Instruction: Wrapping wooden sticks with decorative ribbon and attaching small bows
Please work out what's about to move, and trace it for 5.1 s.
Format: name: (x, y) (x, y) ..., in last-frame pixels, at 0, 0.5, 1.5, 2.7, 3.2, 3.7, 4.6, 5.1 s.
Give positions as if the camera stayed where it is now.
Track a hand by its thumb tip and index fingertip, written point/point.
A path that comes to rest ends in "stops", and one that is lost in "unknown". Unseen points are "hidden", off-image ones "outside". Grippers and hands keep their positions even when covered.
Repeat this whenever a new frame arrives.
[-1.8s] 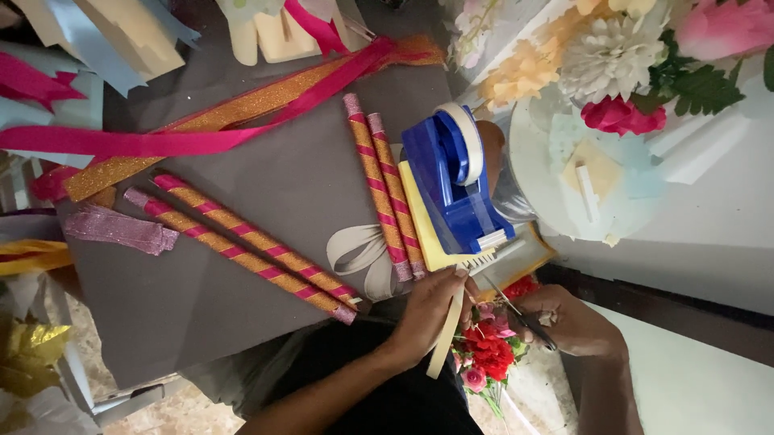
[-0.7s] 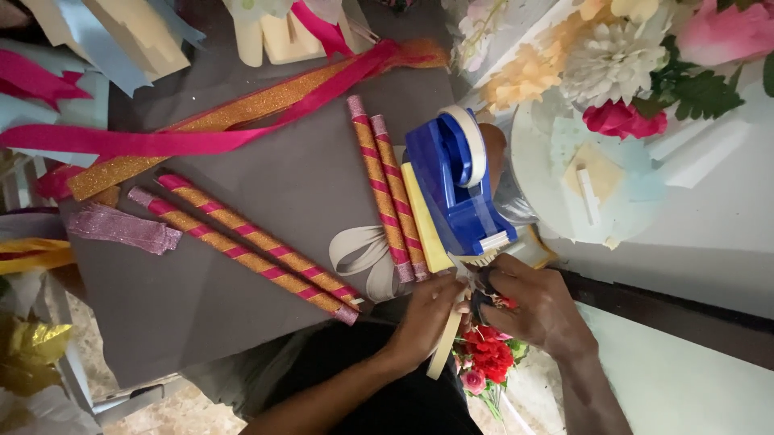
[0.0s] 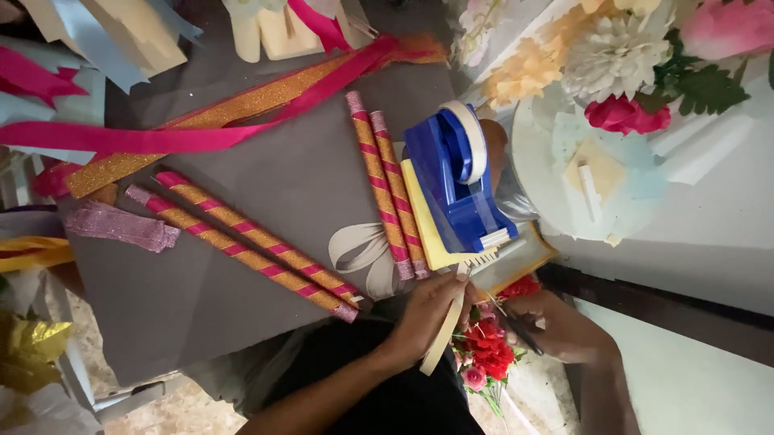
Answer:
black-handled scissors: (508, 317) (501, 309) (511, 313) (472, 285) (506, 325) (497, 311) (496, 314) (505, 313)
right hand: (500, 335)/(507, 340) (496, 319)/(488, 328) (500, 320)/(524, 338) (484, 295)/(497, 297) (499, 333)/(502, 346) (485, 325)/(489, 329) (481, 328)/(493, 332) (501, 332)/(512, 340)

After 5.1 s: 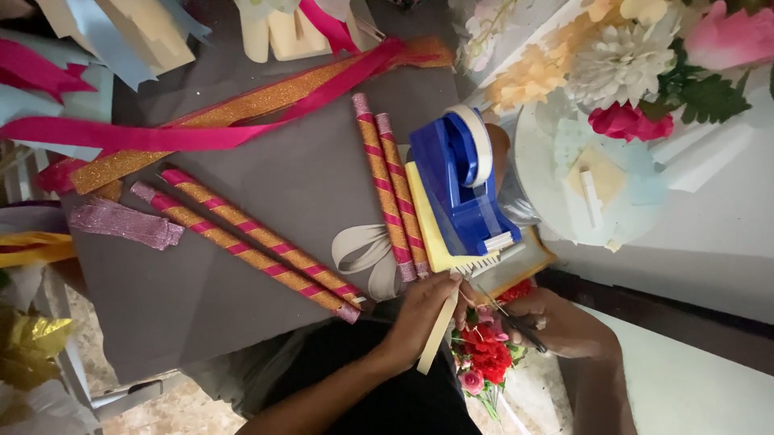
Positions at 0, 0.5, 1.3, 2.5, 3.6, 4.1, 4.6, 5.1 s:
black-handled scissors: (508, 317) (513, 297) (482, 292) (494, 316) (495, 311) (468, 293) (492, 291) (469, 296)
left hand: (459, 276)/(475, 301) (460, 276)/(472, 300) (457, 285)/(466, 312) (457, 282)/(472, 308) (457, 284)/(466, 310) (454, 290)/(459, 307) (455, 287)/(465, 305) (454, 280)/(458, 306)
right hand: (503, 335)/(514, 343) (487, 322)/(477, 286) (486, 304)/(466, 278) (476, 328)/(491, 339) (469, 332)/(494, 322) (455, 310)/(475, 286) (466, 316)/(471, 280) (470, 309)/(456, 313)

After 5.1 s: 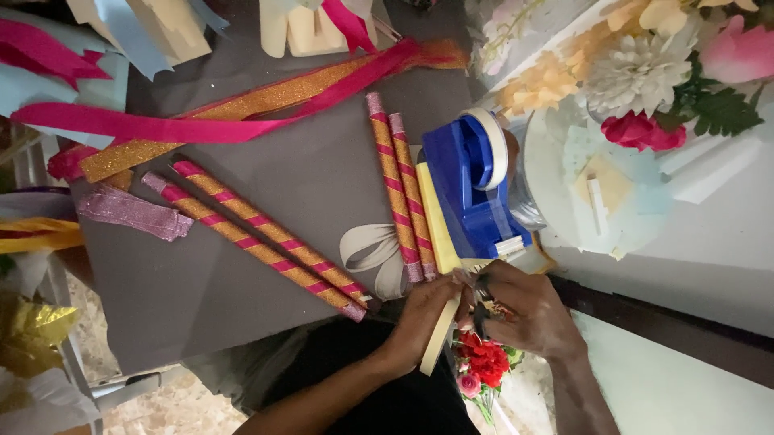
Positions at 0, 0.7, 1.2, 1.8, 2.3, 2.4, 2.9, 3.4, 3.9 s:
black-handled scissors: (478, 297) (468, 297) (502, 331) (495, 319) (494, 320) (494, 320) (498, 325) (508, 333) (513, 353)
cream masking tape roll: (440, 334) (440, 335) (440, 334) (439, 332) (440, 334) (439, 336) (439, 340) (431, 353) (437, 342)
left hand: (462, 281)/(465, 307) (455, 289)/(454, 311) (460, 285)/(475, 315) (458, 285)/(476, 312) (458, 285)/(474, 313) (459, 289)/(471, 313) (461, 293)/(473, 321) (461, 302)/(472, 331) (460, 296)/(473, 307)
right hand: (477, 310)/(464, 314) (462, 317)/(464, 281) (493, 343)/(502, 352) (478, 331)/(471, 338) (477, 327)/(464, 337) (479, 331)/(467, 340) (486, 339)/(494, 341) (519, 358)/(496, 354) (513, 375)/(523, 380)

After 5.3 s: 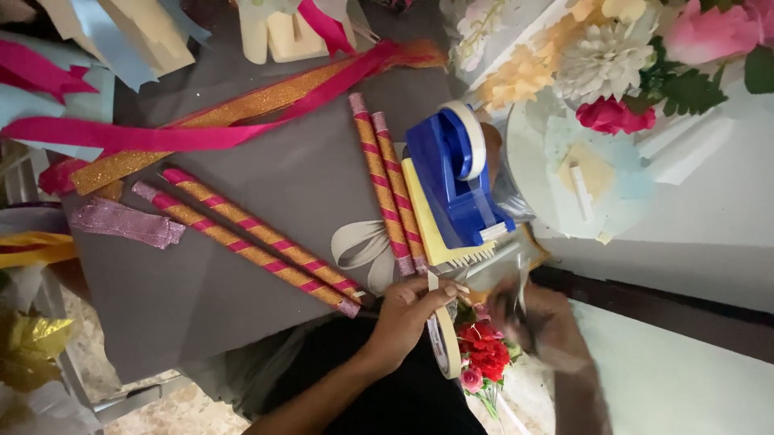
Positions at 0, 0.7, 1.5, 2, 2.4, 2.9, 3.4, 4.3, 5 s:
black-handled scissors: (520, 302) (519, 283) (524, 245) (534, 265) (491, 294) (465, 287) (454, 281) (456, 281) (480, 303)
left hand: (453, 291)/(464, 287) (458, 292)/(472, 287) (448, 289)/(474, 301) (446, 274)/(472, 289) (446, 270)/(468, 279) (446, 271)/(456, 289) (445, 267)/(464, 262) (442, 278)/(463, 289) (442, 274)/(457, 297)
right hand: (502, 323)/(494, 320) (487, 285)/(488, 281) (496, 247)/(495, 250) (504, 269)/(507, 263) (457, 296)/(462, 269) (473, 301)/(477, 294) (463, 299)/(448, 275) (460, 304)/(466, 291) (480, 321)/(487, 332)

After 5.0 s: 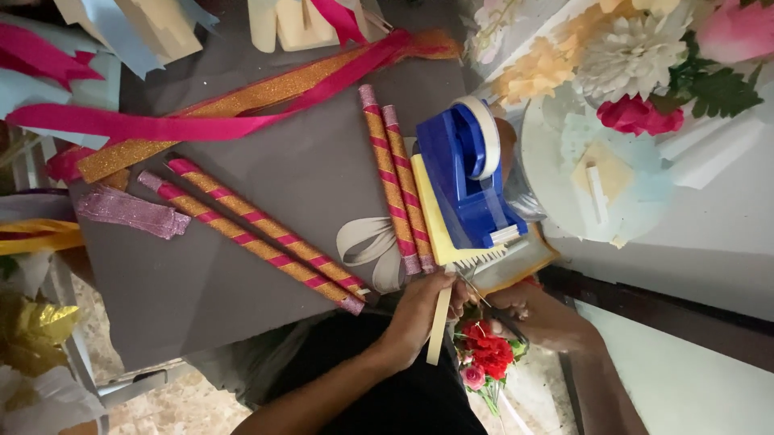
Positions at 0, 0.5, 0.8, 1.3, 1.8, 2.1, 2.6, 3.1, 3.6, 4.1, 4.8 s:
black-handled scissors: (489, 307) (489, 307) (488, 307) (487, 318) (407, 273) (364, 207) (327, 227) stops
cream masking tape roll: (439, 324) (440, 323) (438, 323) (438, 340) (348, 373) (314, 357) (273, 316) (251, 312) (151, 298) stops
gold and pink ribbon-wrapped stick: (267, 226) (267, 226) (267, 226) (267, 226) (267, 226) (267, 226) (267, 226) (267, 226) (257, 229) (279, 238) (191, 377)
left hand: (451, 274)/(465, 299) (451, 276)/(464, 299) (451, 276)/(461, 299) (457, 292)/(466, 317) (344, 314)/(365, 348) (285, 317)/(314, 337) (219, 300)/(252, 309) (191, 318)/(216, 273) (136, 302)/(76, 287) (124, 294)/(75, 287) (79, 325)/(116, 309)
right hand: (488, 325)/(494, 334) (482, 322)/(494, 333) (484, 319)/(505, 332) (478, 331)/(499, 342) (413, 305)/(429, 287) (360, 231)/(396, 218) (323, 245)/(353, 236) (214, 407)/(214, 391) (266, 258)/(285, 241) (273, 274)/(288, 257) (248, 261)/(267, 242)

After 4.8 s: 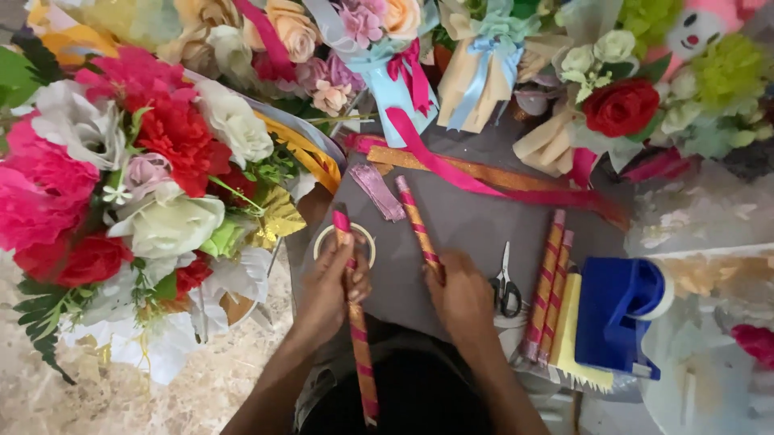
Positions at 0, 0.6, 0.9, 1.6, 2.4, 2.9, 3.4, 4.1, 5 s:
gold and pink ribbon-wrapped stick: (356, 317) (366, 317) (367, 317) (371, 296) (417, 320) (431, 328) (447, 326) (454, 328) (395, 319)
short pink glitter ribbon strip: hidden hidden hidden (393, 244) (493, 274) (521, 313) (543, 323) (533, 313) (505, 320)
left hand: (348, 234)/(364, 239) (364, 242)/(382, 251) (368, 241)/(385, 252) (396, 218)/(391, 246) (464, 275)/(470, 273) (485, 291)/(467, 288) (508, 291)/(504, 289) (518, 307)/(518, 320) (505, 318)/(491, 316)
right hand: (426, 267)/(439, 263) (395, 207)/(409, 211) (402, 205)/(403, 205) (412, 267)/(410, 264) (500, 276)/(499, 269) (523, 303)/(525, 293) (544, 313)/(549, 303) (535, 305)/(537, 283) (615, 402)/(613, 400)

